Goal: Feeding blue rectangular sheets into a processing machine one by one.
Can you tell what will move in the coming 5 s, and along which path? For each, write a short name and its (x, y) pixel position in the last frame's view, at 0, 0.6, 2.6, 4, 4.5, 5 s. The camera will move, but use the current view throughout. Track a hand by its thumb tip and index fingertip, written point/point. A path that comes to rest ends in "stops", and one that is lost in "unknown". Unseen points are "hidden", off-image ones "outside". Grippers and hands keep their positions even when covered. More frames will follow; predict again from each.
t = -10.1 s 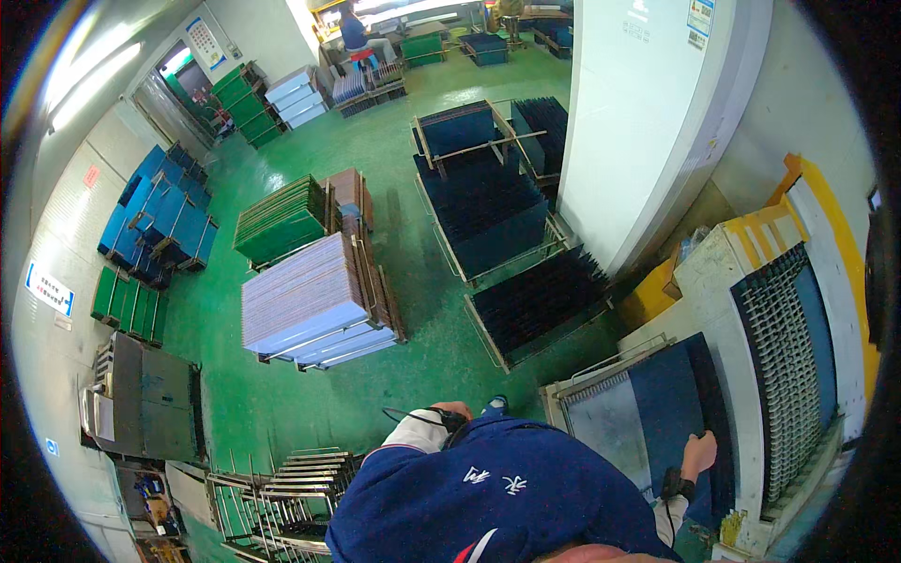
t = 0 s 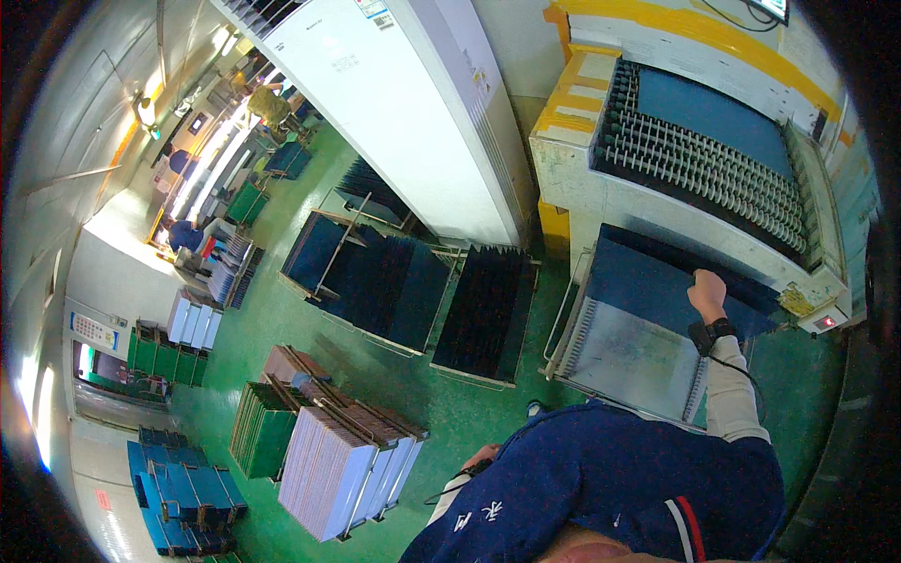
blue rectangular sheet: (664, 291) (665, 292) (665, 293) (666, 293) (689, 273) (739, 183)
right hand: (698, 288)/(698, 277) (697, 289)/(698, 278) (697, 289)/(699, 281) (696, 291)/(697, 280) (722, 269)/(728, 254) (799, 253)/(795, 249)

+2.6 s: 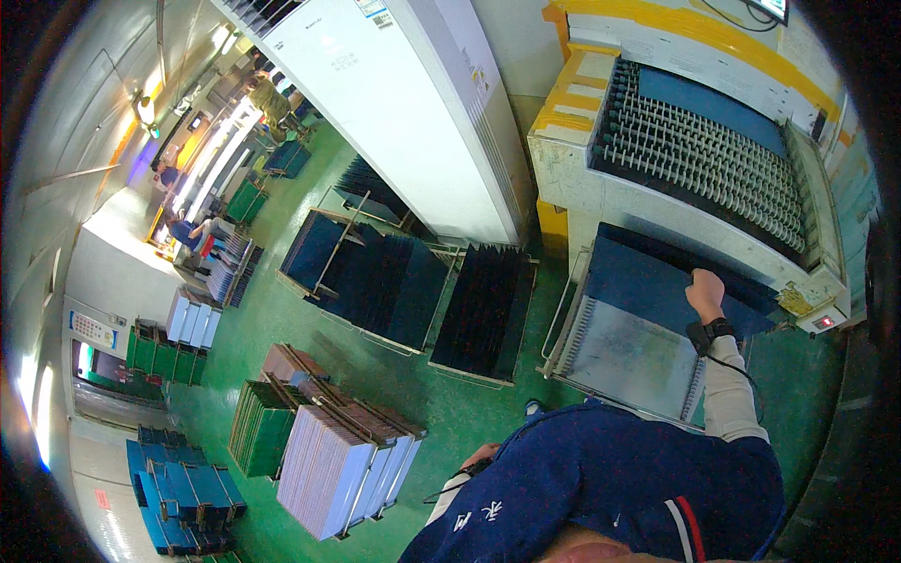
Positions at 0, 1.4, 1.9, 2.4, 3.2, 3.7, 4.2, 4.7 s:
blue rectangular sheet: (663, 291) (664, 292) (687, 271) (737, 181) (720, 167) (718, 159) (716, 151) (717, 147)
right hand: (695, 287)/(696, 279) (694, 289)/(695, 279) (720, 267)/(726, 253) (798, 252)/(794, 247) (737, 207)/(736, 212) (728, 203)/(717, 210) (712, 199)/(716, 186) (711, 192)/(716, 179)

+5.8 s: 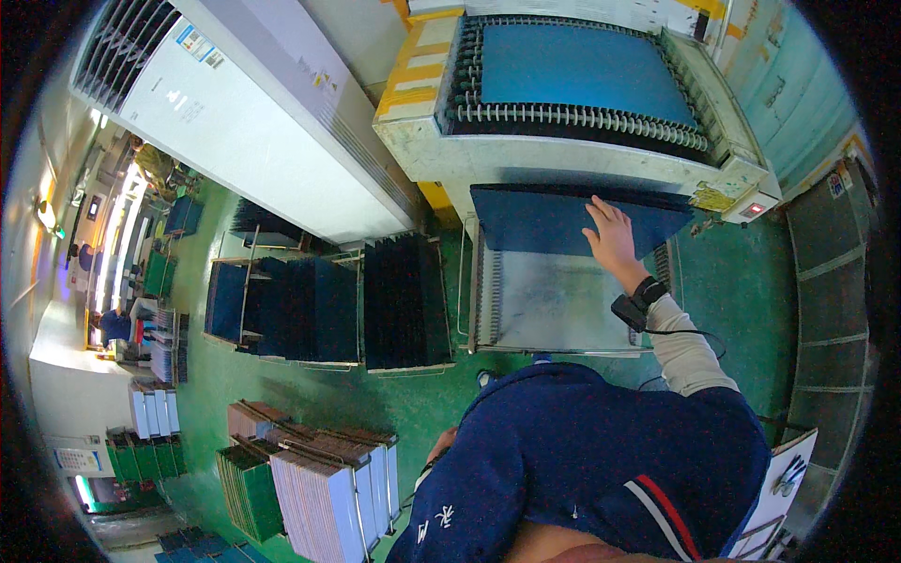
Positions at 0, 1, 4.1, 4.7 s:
right hand: (589, 231)/(592, 205) (590, 218)/(597, 213) (592, 211)/(596, 199) (590, 209)/(595, 197)

